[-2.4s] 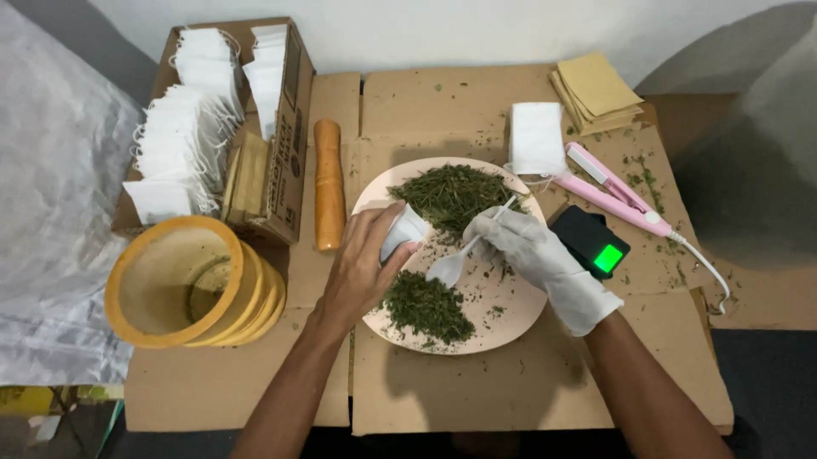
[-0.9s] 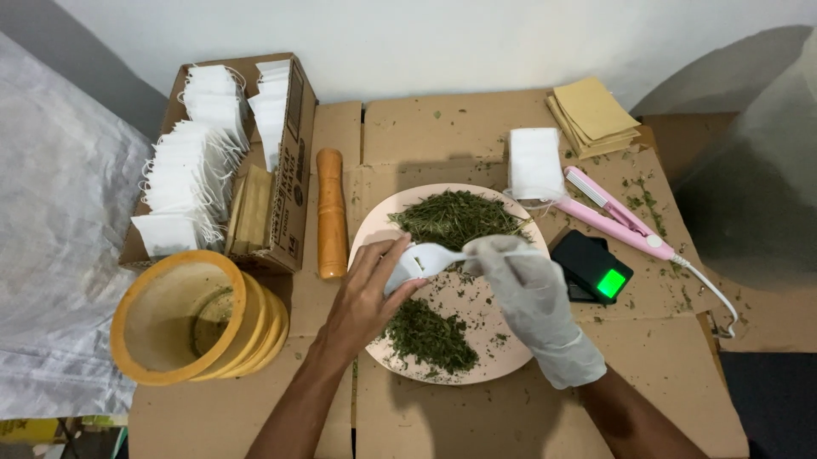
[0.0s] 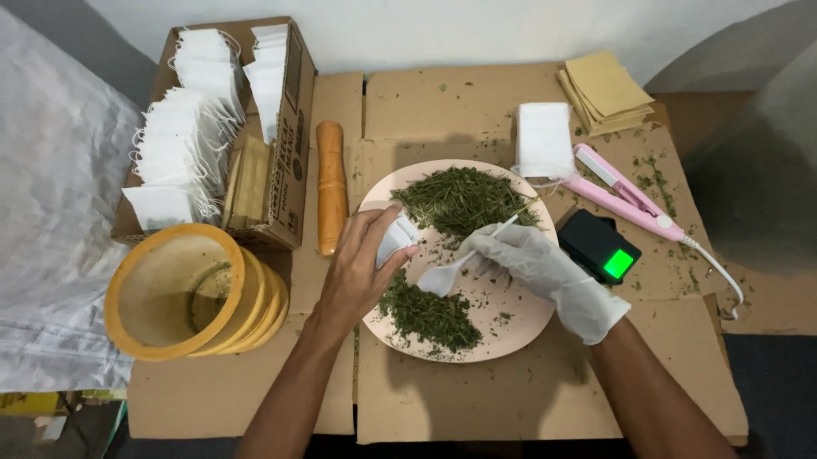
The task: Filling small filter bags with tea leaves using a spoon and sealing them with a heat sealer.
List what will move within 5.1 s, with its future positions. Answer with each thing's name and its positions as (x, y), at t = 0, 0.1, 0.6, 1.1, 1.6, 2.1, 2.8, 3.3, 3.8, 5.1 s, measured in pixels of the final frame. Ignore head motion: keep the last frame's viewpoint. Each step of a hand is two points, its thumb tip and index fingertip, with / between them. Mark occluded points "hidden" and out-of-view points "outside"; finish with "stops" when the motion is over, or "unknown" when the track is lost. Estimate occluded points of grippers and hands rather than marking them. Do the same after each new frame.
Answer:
white plastic spoon: (457, 264) (458, 264) (488, 223) (457, 232) (457, 246) (457, 236) (456, 266) (479, 240) (466, 223) (471, 296)
right hand: (475, 241)/(469, 253) (477, 239)/(473, 248) (522, 190)/(506, 205) (480, 220)/(469, 224) (473, 253)/(471, 251) (470, 224)/(469, 227) (469, 247)/(469, 264) (500, 211)/(494, 231) (492, 207)/(477, 227) (425, 260)/(431, 221)

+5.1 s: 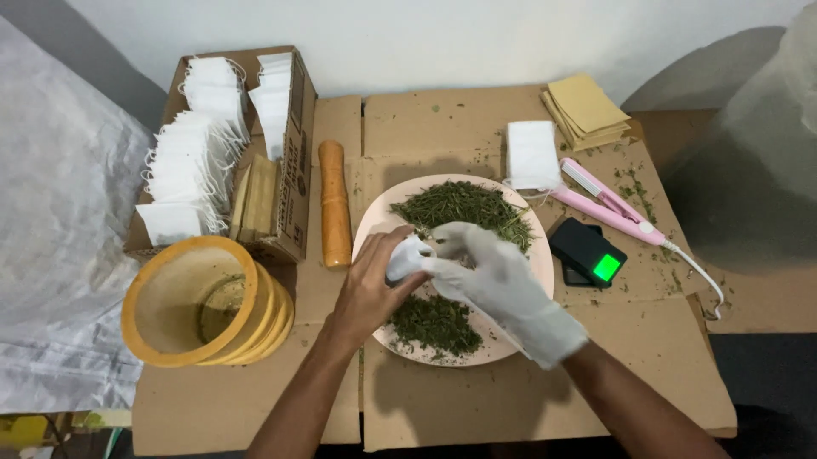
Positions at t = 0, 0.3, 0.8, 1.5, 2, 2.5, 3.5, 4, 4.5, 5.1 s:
white filter bag: (407, 259) (422, 252) (429, 249) (432, 248) (431, 248) (439, 249) (429, 249) (416, 250) (418, 252) (420, 260)
left hand: (428, 271)/(413, 228) (412, 251)/(402, 235) (414, 258)/(415, 250) (412, 260)/(412, 256) (414, 262)/(413, 258) (421, 274)/(421, 269) (418, 264)/(417, 256) (410, 264)/(407, 262) (421, 269)/(404, 268) (407, 261)/(404, 264)
right hand: (430, 272)/(435, 237) (441, 244)/(438, 223) (445, 246)/(449, 236) (432, 270)/(436, 256) (432, 271)/(435, 255) (441, 271)/(438, 258) (428, 271)/(430, 262) (427, 271)/(433, 261) (433, 278)/(431, 270) (432, 287)/(430, 272)

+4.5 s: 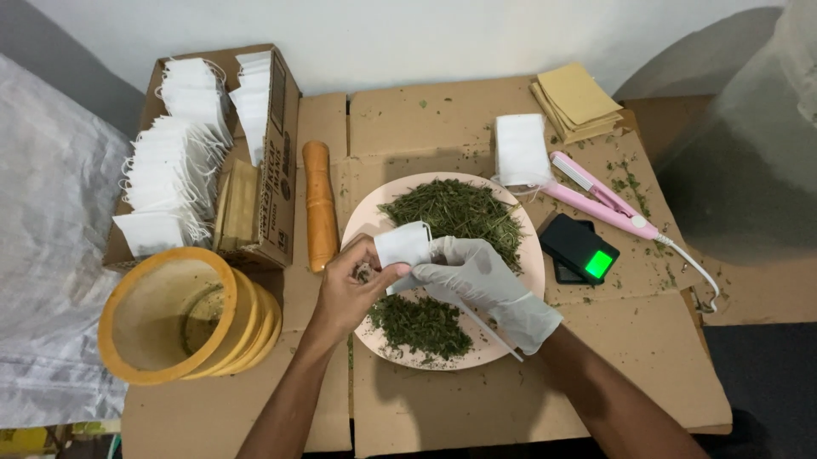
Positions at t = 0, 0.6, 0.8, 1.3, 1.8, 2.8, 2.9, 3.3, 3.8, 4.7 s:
white filter bag: (403, 251) (405, 259) (414, 251) (396, 249) (429, 248) (433, 246) (436, 242) (439, 246) (450, 251) (584, 224)
left hand: (407, 268)/(390, 268) (392, 261)/(390, 264) (409, 271)/(404, 263) (401, 260)/(389, 267) (426, 268)/(417, 239) (445, 270)/(430, 214) (441, 267)/(431, 212) (434, 267)/(420, 216) (436, 268)/(432, 231) (431, 244)/(430, 227)
right hand: (421, 277)/(418, 268) (419, 286)/(416, 271) (413, 275)/(415, 267) (546, 225)/(550, 212) (459, 260)/(453, 236) (446, 260)/(455, 244) (445, 256)/(452, 244) (461, 247)/(466, 240) (460, 244)/(460, 229) (641, 200)/(660, 203)

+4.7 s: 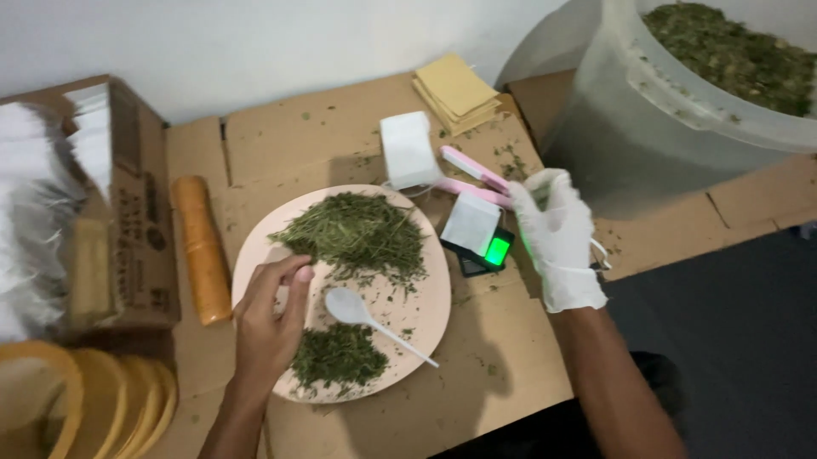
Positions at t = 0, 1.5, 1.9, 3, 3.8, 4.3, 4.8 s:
white filter bag: (470, 223) (475, 205) (376, 240) (42, 159) (78, 154) stops
left hand: (310, 278)/(306, 259) (304, 273)/(309, 259) (344, 289)/(332, 242) (21, 168)/(10, 169) (75, 186)/(69, 175) (153, 159)/(144, 146) (392, 180)/(383, 156)
right hand: (515, 193)/(532, 193) (488, 196)/(496, 181) (396, 235)/(403, 209) (35, 143)/(25, 127) (109, 162)/(111, 151) (167, 157)/(174, 147) (416, 188)/(409, 179)

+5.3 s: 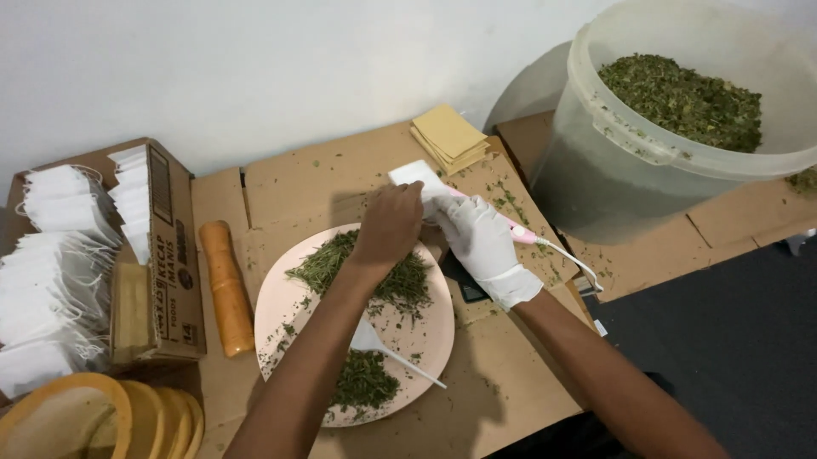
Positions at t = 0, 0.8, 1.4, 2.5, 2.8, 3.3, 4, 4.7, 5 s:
white filter bag: (423, 182) (422, 190) (419, 187) (371, 279) (323, 310) (318, 344) (323, 340) stops
stack of empty white filter bags: (419, 186) (413, 189) (412, 190) (395, 212) stops
left hand: (416, 199)/(420, 189) (422, 206)/(429, 195) (425, 218)/(435, 194) (381, 289)/(366, 264) (336, 330)/(328, 304) (331, 332)/(325, 321) (319, 322)/(326, 318) (323, 326)/(330, 320) (326, 326)/(322, 303)
right hand: (439, 218)/(435, 205) (434, 221)/(433, 206) (428, 219)/(425, 212) (393, 271)/(398, 263) (355, 314)/(358, 306) (346, 333)/(343, 323) (354, 314)/(355, 308) (349, 328)/(342, 330) (351, 326)/(352, 338)

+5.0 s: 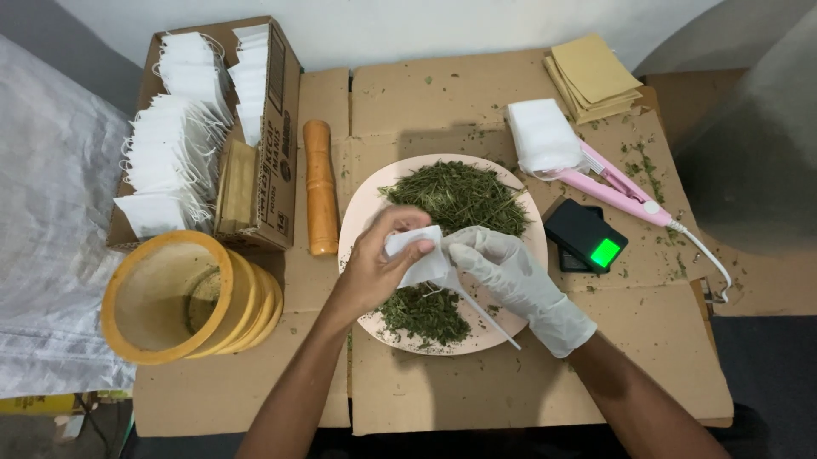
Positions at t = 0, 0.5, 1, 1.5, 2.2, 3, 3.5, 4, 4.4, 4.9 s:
white plastic spoon: (465, 296) (465, 296) (465, 296) (465, 296) (465, 296) (465, 296) (465, 296) (465, 296) (456, 314) (451, 282)
white filter bag: (417, 255) (421, 246) (423, 246) (430, 256) (436, 261) (441, 266) (436, 273) (408, 234) (389, 226) (374, 237)
left hand: (428, 245)/(428, 220) (427, 241)/(431, 235) (424, 238)/(427, 235) (433, 246)/(436, 245) (433, 246)/(439, 245) (435, 251)/(447, 241) (463, 302)/(460, 239) (424, 243)/(419, 216) (402, 227)/(397, 205) (392, 245)/(378, 210)
right hand: (453, 251)/(449, 263) (459, 247)/(458, 269) (445, 269)/(445, 249) (436, 289)/(428, 262) (443, 283)/(440, 257) (441, 282)/(432, 270) (454, 292)/(432, 272) (456, 256)/(461, 214) (459, 319)/(464, 268) (477, 261)/(460, 245)

